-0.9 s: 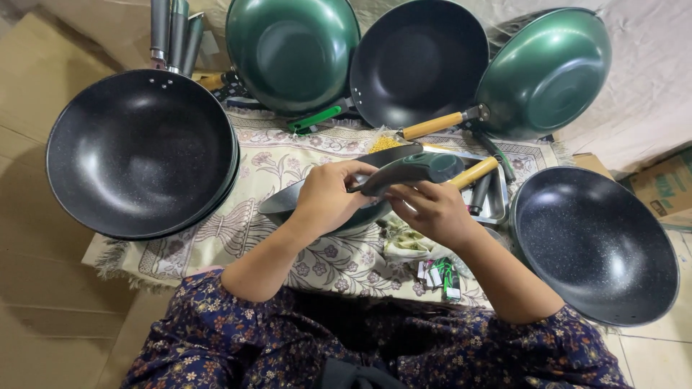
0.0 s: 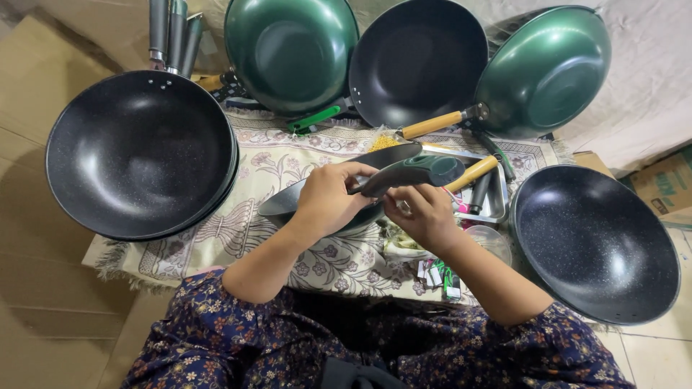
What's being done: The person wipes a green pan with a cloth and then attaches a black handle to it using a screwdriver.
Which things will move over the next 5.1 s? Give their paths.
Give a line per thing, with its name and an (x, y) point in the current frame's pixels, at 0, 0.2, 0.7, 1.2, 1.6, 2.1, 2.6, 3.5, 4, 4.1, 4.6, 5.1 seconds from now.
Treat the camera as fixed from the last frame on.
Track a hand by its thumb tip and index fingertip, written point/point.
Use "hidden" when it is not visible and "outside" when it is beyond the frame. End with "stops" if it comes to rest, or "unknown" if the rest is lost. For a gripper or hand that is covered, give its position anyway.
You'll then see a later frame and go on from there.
black and green pan handle: (411, 173) (411, 173) (411, 174) (412, 174) (410, 171) (410, 173) (411, 173) (411, 173) (413, 175) (413, 175) (417, 181) (427, 200)
left hand: (373, 197)/(378, 174) (373, 197)/(377, 173) (373, 197)/(378, 172) (374, 196)/(377, 172) (373, 198)/(378, 173) (374, 197)/(379, 172) (373, 198)/(378, 172) (375, 197)/(377, 174) (375, 198)/(378, 174) (375, 200)/(378, 174) (376, 202)/(380, 175) (377, 216)/(387, 187)
right hand: (388, 197)/(391, 195) (387, 196)/(392, 197) (397, 189)/(385, 190) (386, 199)/(389, 195) (387, 196)/(388, 191) (391, 197)/(389, 194) (387, 199)/(395, 198) (397, 197)/(387, 192) (390, 202)/(391, 195) (391, 203)/(392, 196) (392, 192)/(396, 182) (396, 201)/(391, 186)

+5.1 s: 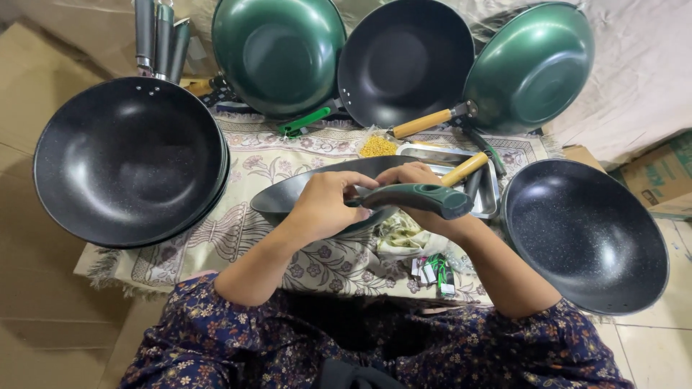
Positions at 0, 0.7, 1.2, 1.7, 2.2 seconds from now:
black and green pan handle: (416, 197) (439, 170) (424, 147) stops
left hand: (367, 213)/(376, 185) (365, 199)/(363, 187) (364, 191)/(359, 185) stops
right hand: (387, 199)/(380, 184) (398, 191)/(390, 185) (445, 171)/(449, 163) (464, 250)/(459, 245) (475, 246)/(474, 244)

